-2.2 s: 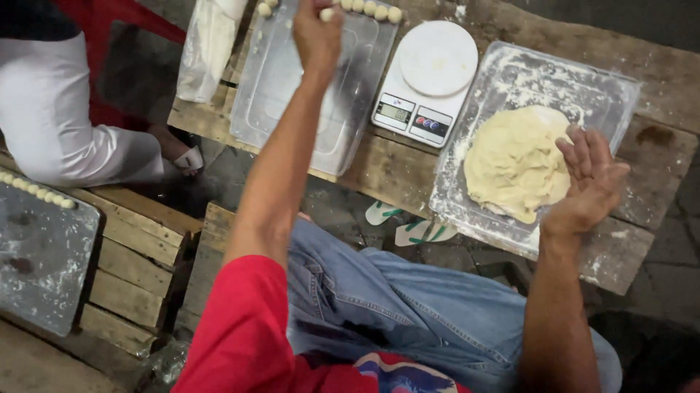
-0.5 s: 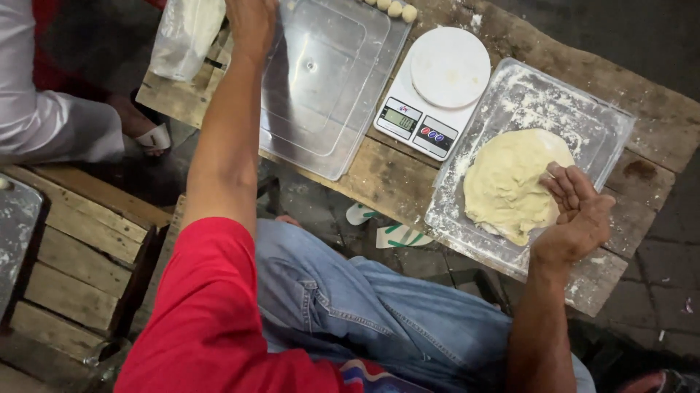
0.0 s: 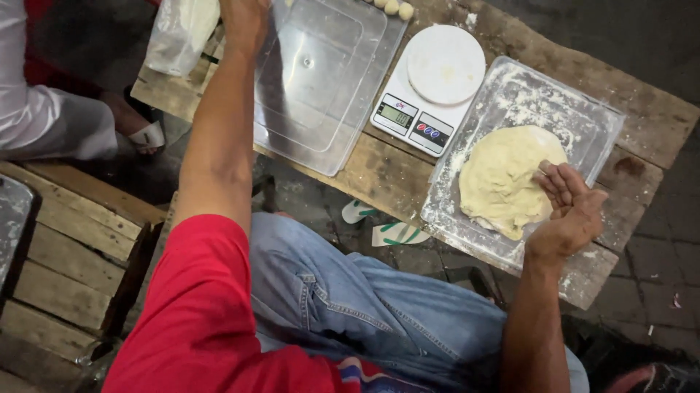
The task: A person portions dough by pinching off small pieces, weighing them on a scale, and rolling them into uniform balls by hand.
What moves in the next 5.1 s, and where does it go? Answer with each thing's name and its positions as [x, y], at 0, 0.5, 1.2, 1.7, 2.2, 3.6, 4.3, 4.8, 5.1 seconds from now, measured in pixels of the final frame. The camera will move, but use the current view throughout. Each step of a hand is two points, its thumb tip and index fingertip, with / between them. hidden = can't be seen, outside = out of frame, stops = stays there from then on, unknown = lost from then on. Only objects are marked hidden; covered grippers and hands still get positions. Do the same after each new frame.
small dough ball: hidden hidden hidden hidden hidden [609, 244] [521, 195] [513, 198] [518, 204]
right hand: [601, 201]/[562, 171] [603, 204]/[567, 178] [621, 227]/[586, 199] [576, 240]/[583, 228] [516, 228]/[551, 212] [603, 244]/[625, 241] [582, 239]/[571, 192] [523, 212]/[530, 203] [521, 212]/[532, 205]

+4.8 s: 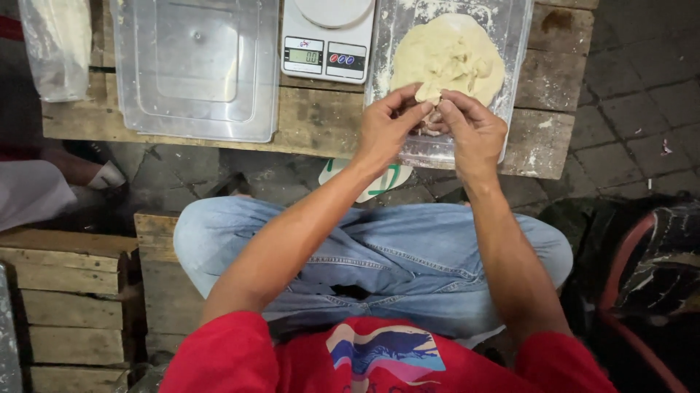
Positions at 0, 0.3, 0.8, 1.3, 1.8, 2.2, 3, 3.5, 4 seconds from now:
small dough ball: [428, 94] [435, 98] [432, 100] [387, 32] outside outside outside outside hidden
left hand: [429, 107]/[424, 88] [434, 113]/[428, 98] [437, 113]/[429, 93] [388, 41]/[385, 32] outside [419, 150]/[418, 150] [392, 107]/[388, 111] [342, 35]/[331, 20] outside
right hand: [444, 105]/[449, 93] [444, 107]/[453, 95] [442, 106]/[456, 95] [458, 97]/[464, 83] [454, 92]/[457, 87] [444, 96]/[451, 90] [454, 93]/[458, 87] stops

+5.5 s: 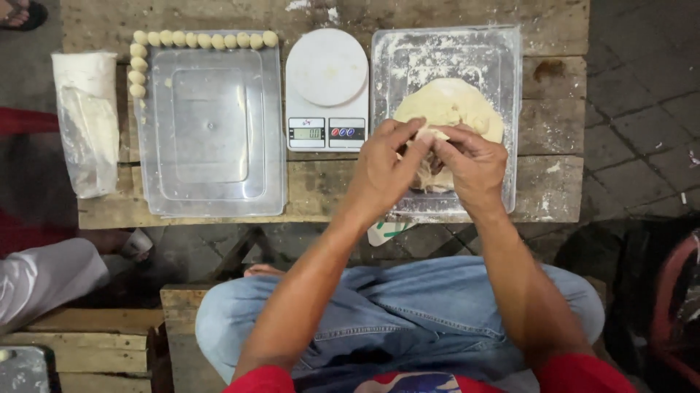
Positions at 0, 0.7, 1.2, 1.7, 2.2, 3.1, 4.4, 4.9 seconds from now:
left hand: [425, 134]/[422, 143] [436, 148]/[428, 118] [423, 136]/[423, 115] [413, 124]/[419, 103] [374, 132]/[414, 126] [441, 154]/[424, 147] [396, 128]/[424, 124] [423, 180]/[426, 148]
right hand: [434, 141]/[436, 128] [434, 147]/[430, 127] [424, 149]/[428, 126] [404, 152]/[410, 127] [401, 213]/[391, 142] [403, 174]/[401, 121] [399, 176]/[398, 126] [410, 166]/[413, 111]

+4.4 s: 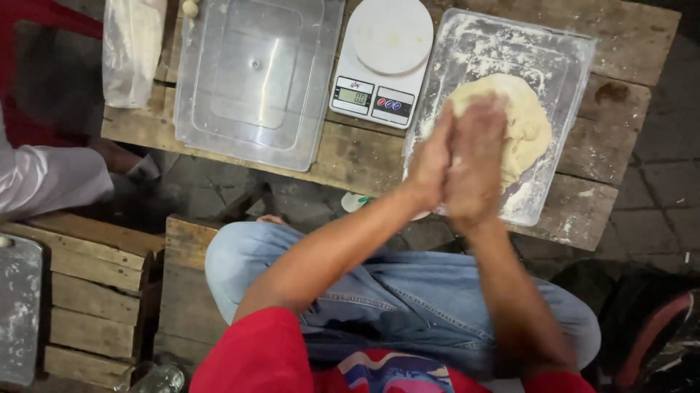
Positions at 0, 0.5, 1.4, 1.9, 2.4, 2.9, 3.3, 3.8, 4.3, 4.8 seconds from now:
left hand: [458, 110]/[483, 114] [474, 170]/[485, 138] [462, 114]/[487, 110] [462, 156]/[499, 116] [454, 140]/[466, 133] [458, 104]/[497, 93] [464, 133]/[495, 102] [491, 148]/[474, 165] [500, 371]/[535, 297] [220, 88]/[211, 44]
right hand: [449, 160]/[463, 109] [467, 152]/[485, 96] [458, 167]/[474, 103] [450, 163]/[459, 113] [461, 151]/[479, 94] [431, 167]/[454, 115] [462, 146]/[484, 97] [542, 134]/[554, 91] [534, 132]/[527, 90] [519, 152]/[526, 121]

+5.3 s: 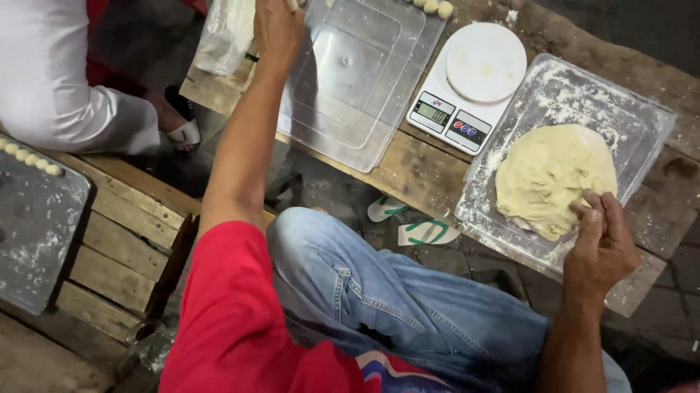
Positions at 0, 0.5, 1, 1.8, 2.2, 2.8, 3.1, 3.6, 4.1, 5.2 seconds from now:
small piece of dough: hidden hidden hidden hidden hidden [576, 206] [573, 209] [587, 218] [607, 200] [541, 115]
left hand: [296, 16]/outside [293, 23]/[282, 3] [289, 21]/[276, 2] [509, 223]/[515, 217] [505, 227]/[523, 220] [563, 216]/[592, 192] [560, 212]/[584, 198] [550, 199]/[564, 194] [567, 194]/[573, 181] [536, 129]/[530, 110]
right hand: [593, 214]/[608, 195] [593, 213]/[612, 194] [602, 211]/[618, 195] [568, 220]/[597, 204] [552, 207]/[569, 197] [579, 213]/[587, 202] [574, 212]/[583, 202] [600, 218]/[610, 211] [623, 208]/[626, 193] [602, 209]/[638, 188]

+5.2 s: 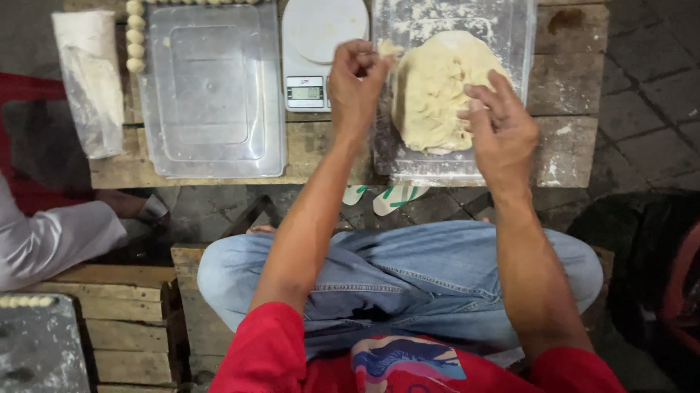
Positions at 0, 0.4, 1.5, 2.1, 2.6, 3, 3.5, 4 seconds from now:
small piece of dough: [387, 49] [333, 28] [315, 38] [325, 26] [407, 92] [418, 86] [414, 73] [412, 81]
left hand: [388, 65]/[373, 50] [326, 35]/[324, 28] [396, 113]/[404, 109] [323, 37]/[319, 29] [404, 96]/[403, 80] [411, 100]/[409, 85] [403, 94]/[401, 77] [405, 89]/[401, 82]
right hand: [475, 111]/[495, 75] [476, 109]/[490, 81] [488, 97]/[488, 111] [480, 97]/[471, 112] [415, 101]/[424, 70] [428, 93]/[433, 81] [409, 96]/[420, 72] [420, 97]/[425, 80]

